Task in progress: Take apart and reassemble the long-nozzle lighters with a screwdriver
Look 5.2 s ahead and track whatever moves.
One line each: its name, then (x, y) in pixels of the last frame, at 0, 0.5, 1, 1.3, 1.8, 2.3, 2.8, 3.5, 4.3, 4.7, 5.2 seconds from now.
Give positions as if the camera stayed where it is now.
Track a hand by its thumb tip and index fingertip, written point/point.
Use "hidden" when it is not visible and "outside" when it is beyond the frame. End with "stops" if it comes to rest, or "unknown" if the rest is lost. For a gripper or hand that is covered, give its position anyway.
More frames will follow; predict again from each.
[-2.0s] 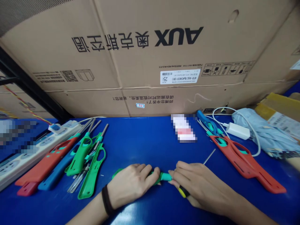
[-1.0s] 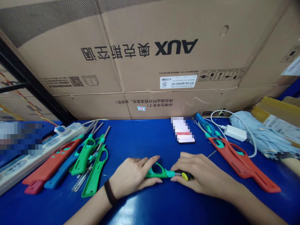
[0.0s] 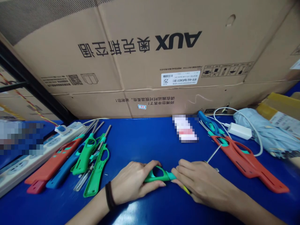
green long-nozzle lighter: (160, 176) (159, 164) (161, 165) (160, 168) (161, 168) (157, 168) (165, 173) (169, 173) (172, 174) (184, 181) (182, 182)
black and yellow screwdriver: (188, 188) (218, 152) (223, 144) (226, 151) (189, 163) (180, 168) (190, 165) (192, 162) (193, 148) (171, 159) (165, 161)
left hand: (164, 184)/(160, 167) (163, 174)/(157, 160) (153, 175)/(161, 157) (135, 147)/(140, 143) (98, 184)/(100, 178) (108, 174)/(106, 176) (127, 168)/(127, 170) (136, 162)/(137, 166) (144, 176)/(145, 165) (158, 190)/(157, 171) (159, 190)/(159, 170)
right hand: (182, 181)/(175, 179) (193, 151)/(187, 144) (207, 137)/(199, 132) (206, 140)/(200, 135) (179, 170)/(180, 167) (169, 181)/(171, 168) (176, 169)/(177, 170) (180, 164)/(180, 167) (189, 153)/(183, 143) (172, 164)/(165, 144) (166, 166)/(157, 149)

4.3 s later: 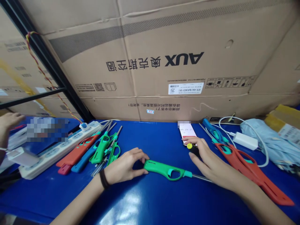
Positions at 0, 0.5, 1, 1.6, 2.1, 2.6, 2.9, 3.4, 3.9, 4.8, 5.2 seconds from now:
green long-nozzle lighter: (173, 172) (184, 180) stops
black and yellow screwdriver: (194, 149) (172, 153) (167, 154) (166, 154) (165, 154) (165, 155) (166, 154) (170, 151) (172, 151) (178, 148) (170, 153)
left hand: (148, 171)/(150, 162) (160, 186)/(160, 169) (161, 185)/(162, 168) (161, 186)/(162, 169) (161, 185)/(163, 168) (161, 185)/(164, 169) (161, 185)/(162, 168) (162, 182)/(163, 168) (161, 173)/(164, 173) (160, 174)/(165, 173) (161, 187)/(164, 170)
right hand: (189, 154)/(184, 145) (173, 158)/(168, 141) (167, 159)/(161, 144) (167, 161)/(160, 145) (166, 161)/(160, 145) (165, 162)/(159, 145) (167, 161)/(160, 144) (171, 157)/(165, 141) (172, 156)/(167, 140) (178, 151)/(176, 135) (170, 157)/(166, 142)

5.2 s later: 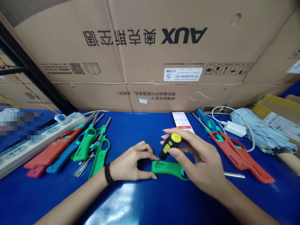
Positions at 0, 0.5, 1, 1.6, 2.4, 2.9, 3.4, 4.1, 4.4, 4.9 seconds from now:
green long-nozzle lighter: (180, 171) (180, 171) (179, 171) (179, 168) (178, 169) (167, 166) (169, 167) (172, 167) (172, 167) (175, 167)
left hand: (156, 181)/(159, 163) (156, 181)/(158, 164) (156, 177)/(156, 167) (157, 176)/(159, 157) (156, 171)/(157, 159) (156, 171)/(157, 159) (157, 170)/(157, 158) (162, 172)/(155, 161) stops
right hand: (169, 150)/(165, 133) (170, 150)/(165, 132) (166, 152)/(161, 135) (169, 150)/(165, 133) (167, 152)/(163, 135) (153, 151)/(156, 144) (152, 148)/(163, 140) (176, 131)/(158, 139) (167, 145)/(162, 142) (168, 141)/(168, 137)

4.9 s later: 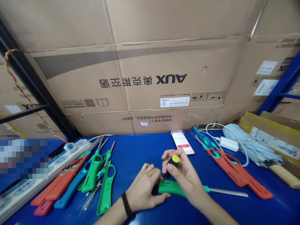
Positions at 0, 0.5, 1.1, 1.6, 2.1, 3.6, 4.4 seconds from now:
green long-nozzle lighter: (180, 189) (176, 192) (174, 192) (165, 192) (172, 192) (159, 194) (159, 194)
black and yellow screwdriver: (172, 164) (174, 173) (168, 172) (165, 177) (154, 167) (163, 169) (166, 169)
left hand: (168, 197)/(163, 183) (167, 201)/(160, 189) (166, 200)/(160, 189) (166, 199)/(162, 189) (164, 198)/(166, 178) (162, 197)/(164, 183) (163, 197)/(164, 182)
right hand: (170, 164)/(170, 160) (179, 166)/(170, 164) (175, 170)/(163, 167) (169, 179)/(160, 172) (155, 161)/(144, 167) (153, 181)/(152, 182) (151, 182)/(154, 181)

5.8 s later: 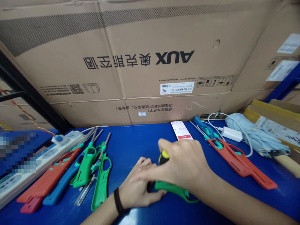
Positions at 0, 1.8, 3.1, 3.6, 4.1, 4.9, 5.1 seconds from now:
green long-nozzle lighter: (181, 191) (47, 172) (38, 170) stops
black and yellow screwdriver: (164, 158) (224, 150) (223, 151) (220, 150) (218, 151) (216, 152) (216, 153)
long green casing half: (102, 182) (102, 182) (102, 182) (102, 182) (102, 182) (109, 193) (122, 202)
short green casing half: (84, 168) (84, 168) (84, 168) (84, 168) (85, 156) (99, 156) (102, 168)
metal nozzle with teal collar and wires: (104, 146) (104, 146) (104, 146) (104, 146) (104, 146) (112, 149) (122, 153)
green long-nozzle lighter: (90, 148) (90, 148) (90, 148) (76, 159) (78, 165) stops
left hand: (164, 190)/(158, 180) (18, 187)/(14, 196) (90, 168)/(92, 159) (73, 171)/(73, 165) (108, 165)/(104, 151) (120, 170)/(117, 153) (132, 176)/(127, 157)
right hand: (134, 179)/(166, 157) (218, 136)/(215, 148) (208, 143)/(211, 153) (207, 141)/(212, 152) (204, 142)/(210, 151) (202, 144)/(208, 153) (201, 145)/(208, 153)

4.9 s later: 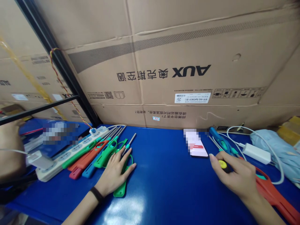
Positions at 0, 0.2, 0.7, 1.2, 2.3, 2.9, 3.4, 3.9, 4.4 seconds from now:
black and yellow screwdriver: (225, 166) (225, 167) (224, 167) (226, 167) (223, 167) (222, 167) (221, 167) (215, 175) (194, 179)
long green casing half: (123, 180) (133, 190) (175, 204) (175, 198) (175, 198) (175, 198) (175, 198) (175, 198) (174, 192)
short green casing half: (119, 149) (121, 159) (153, 163) (154, 163) (154, 163) (154, 163) (154, 163) (154, 163) (158, 155)
metal nozzle with teal collar and wires: (128, 146) (136, 150) (169, 154) stops
green long-nozzle lighter: (108, 151) (108, 151) (108, 151) (116, 150) (117, 146) (116, 153) stops
left hand: (133, 164)/(132, 150) (142, 172)/(140, 154) (185, 178)/(180, 159) (117, 158)/(112, 151) (115, 156)/(113, 153) (108, 153)/(110, 149) (109, 150)/(108, 152) (148, 151)/(148, 153) (167, 166)/(163, 166)
right hand: (210, 156)/(217, 165) (209, 156)/(217, 166) (209, 157)/(216, 165) (211, 155)/(218, 166) (208, 156)/(217, 167) (207, 157)/(216, 167) (207, 157)/(216, 168) (197, 166)/(209, 176) (181, 183)/(183, 177)

